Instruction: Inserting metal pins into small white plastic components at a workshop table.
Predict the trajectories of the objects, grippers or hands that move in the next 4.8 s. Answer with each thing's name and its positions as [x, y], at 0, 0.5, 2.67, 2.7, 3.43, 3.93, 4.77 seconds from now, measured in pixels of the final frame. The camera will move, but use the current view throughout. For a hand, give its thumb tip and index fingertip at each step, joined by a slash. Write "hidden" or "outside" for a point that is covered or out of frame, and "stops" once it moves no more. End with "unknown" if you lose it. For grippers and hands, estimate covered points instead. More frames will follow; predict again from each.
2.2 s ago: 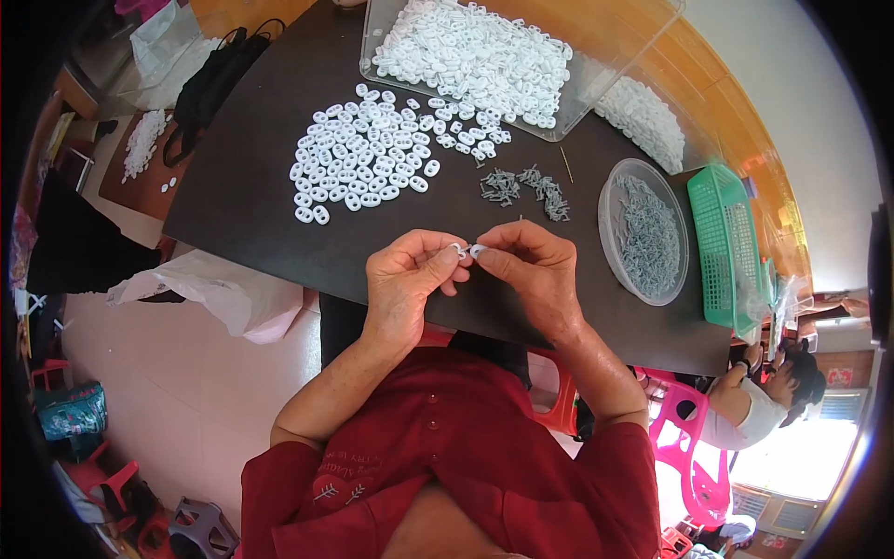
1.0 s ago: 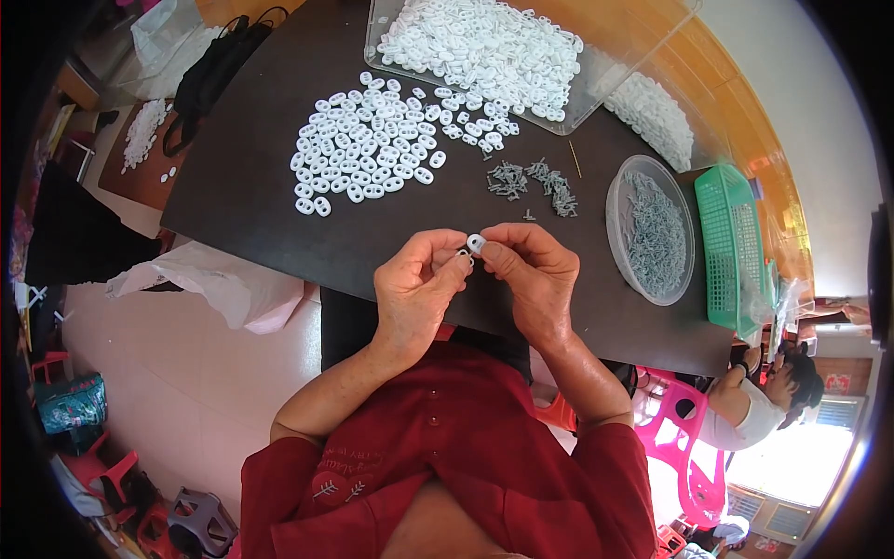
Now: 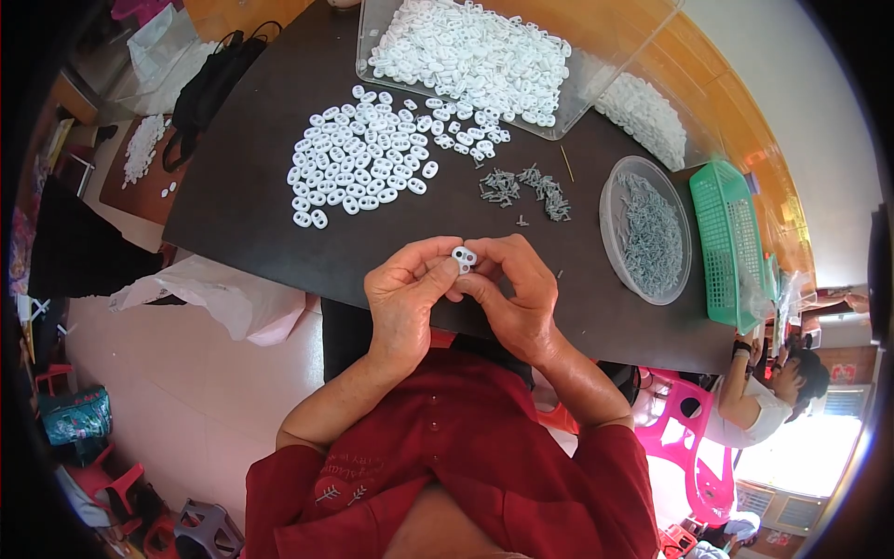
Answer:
white plastic base piece: [462, 266] [460, 268] [456, 279] [456, 279] [450, 283] [454, 273] hidden
white oval plastic cap: [464, 256] [463, 258] [457, 272] [457, 272] [451, 276] [455, 269] hidden
left hand: [452, 260]/[457, 242] [447, 261]/[453, 238] [447, 277]/[454, 258] [447, 277]/[454, 259] [440, 277]/[447, 265] [441, 270]/[453, 256] [473, 238]/[479, 222]
right hand: [467, 275]/[471, 250] [465, 274]/[469, 250] [453, 279]/[467, 259] [453, 279]/[467, 260] [448, 281]/[461, 262] [461, 270]/[467, 258] [693, 69]/[699, 66]

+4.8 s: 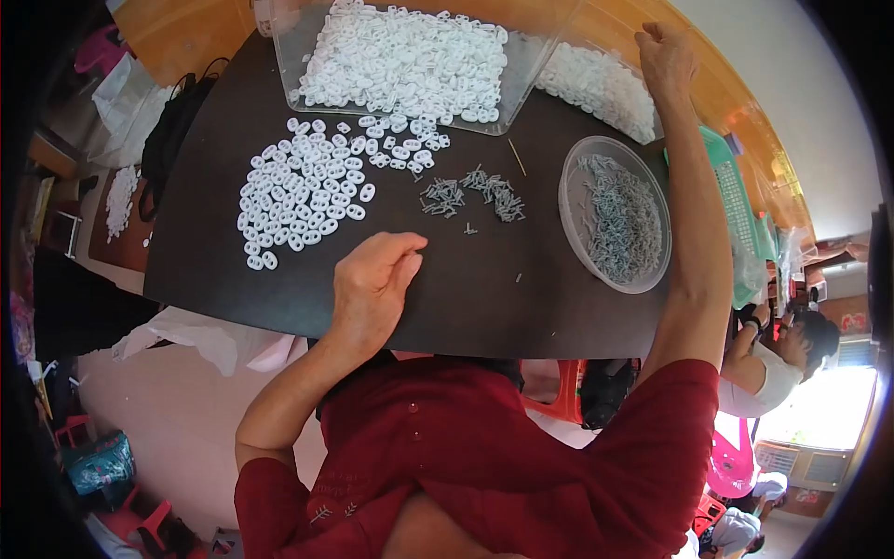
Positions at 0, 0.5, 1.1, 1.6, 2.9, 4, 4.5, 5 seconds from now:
small gray metal pin: [518, 277] [518, 277] hidden hidden [473, 257] [413, 269] [406, 276] [402, 278]
left hand: [414, 256]/[417, 239] [544, 351]/[549, 340] [501, 284]/[503, 279] [477, 247]/[475, 256] [365, 160]/[371, 159] [398, 261]/[402, 256] [393, 273]/[400, 268] [396, 280]/[400, 274]
right hand: [640, 30]/[648, 26] [593, 157]/[592, 145] [547, 239]/[545, 229] [489, 263]/[487, 250] [481, 259]/[483, 255] [425, 273]/[420, 265] [413, 278]/[409, 273] [413, 282]/[406, 278]

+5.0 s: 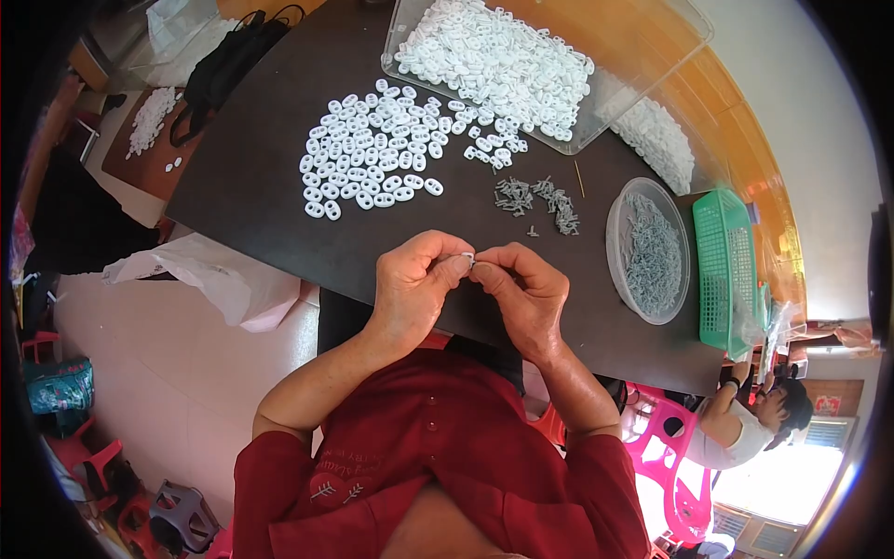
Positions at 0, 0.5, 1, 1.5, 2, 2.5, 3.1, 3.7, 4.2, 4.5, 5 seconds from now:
small gray metal pin: [471, 261] [467, 263] [466, 267] [466, 258] stops
white plastic base piece: [467, 257] [462, 258] [461, 262] [461, 260] [457, 247] [459, 253] [455, 251] [453, 247] [448, 246] [452, 251] [455, 256]
white oval plastic cap: hidden hidden hidden hidden hidden hidden [478, 217] [470, 235] [472, 253] [479, 246] [475, 244]
left hand: [467, 261]/[471, 256] [463, 261]/[465, 254] [461, 263]/[463, 256] [459, 262]/[461, 254] [454, 249]/[459, 240] [455, 255]/[459, 243] [450, 253]/[454, 244] [448, 243]/[454, 243] [444, 244]/[451, 239] [449, 252]/[454, 240] [457, 258]/[459, 247]
right hand: [482, 267]/[477, 262] [476, 266]/[471, 263] [475, 267]/[470, 264] [470, 265]/[465, 265] [512, 151]/[510, 142] [484, 141]/[488, 136] [491, 221]/[484, 213] [479, 233]/[476, 226] [480, 254]/[477, 242] [493, 244]/[486, 234] [487, 245]/[483, 232]

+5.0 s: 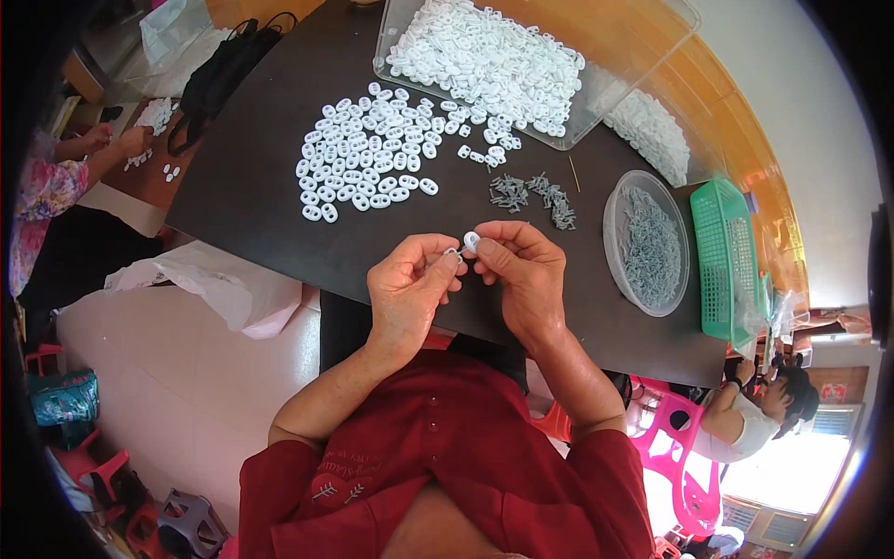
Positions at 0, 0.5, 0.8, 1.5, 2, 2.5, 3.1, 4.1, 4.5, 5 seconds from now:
white oval plastic cap: [472, 242] [467, 242] [465, 246] [456, 245] [458, 251] [461, 254] [460, 256] [455, 254] [454, 262] [448, 265]
left hand: [454, 256]/[456, 245] [453, 257]/[458, 245] [453, 260]/[456, 244] [446, 253]/[447, 226] [446, 256]/[451, 234] [452, 262]/[458, 236] [452, 265]/[456, 241] [443, 259]/[452, 237] [442, 271]/[450, 250] [436, 267]/[444, 254]
right hand: [484, 242]/[480, 230] [478, 245]/[476, 232] [475, 250]/[474, 236] [461, 269]/[463, 235] [461, 268]/[464, 244] [463, 276]/[467, 249] [466, 268]/[469, 243] [458, 270]/[463, 244] [452, 273]/[463, 250] [448, 274]/[457, 252]

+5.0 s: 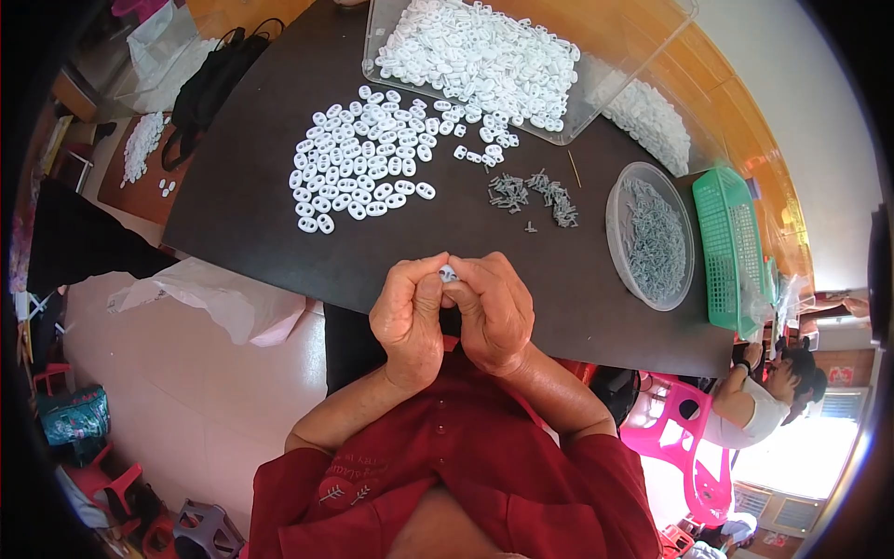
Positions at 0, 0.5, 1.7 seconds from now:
white plastic base piece: [448, 278] [452, 287] [641, 153]
white oval plastic cap: [448, 273] [453, 281] [643, 150]
left hand: [436, 275]/[444, 262] [437, 285]/[447, 267] [463, 274]/[466, 251]
right hand: [448, 281]/[457, 260] [449, 290]/[461, 267] [650, 156]/[656, 150]

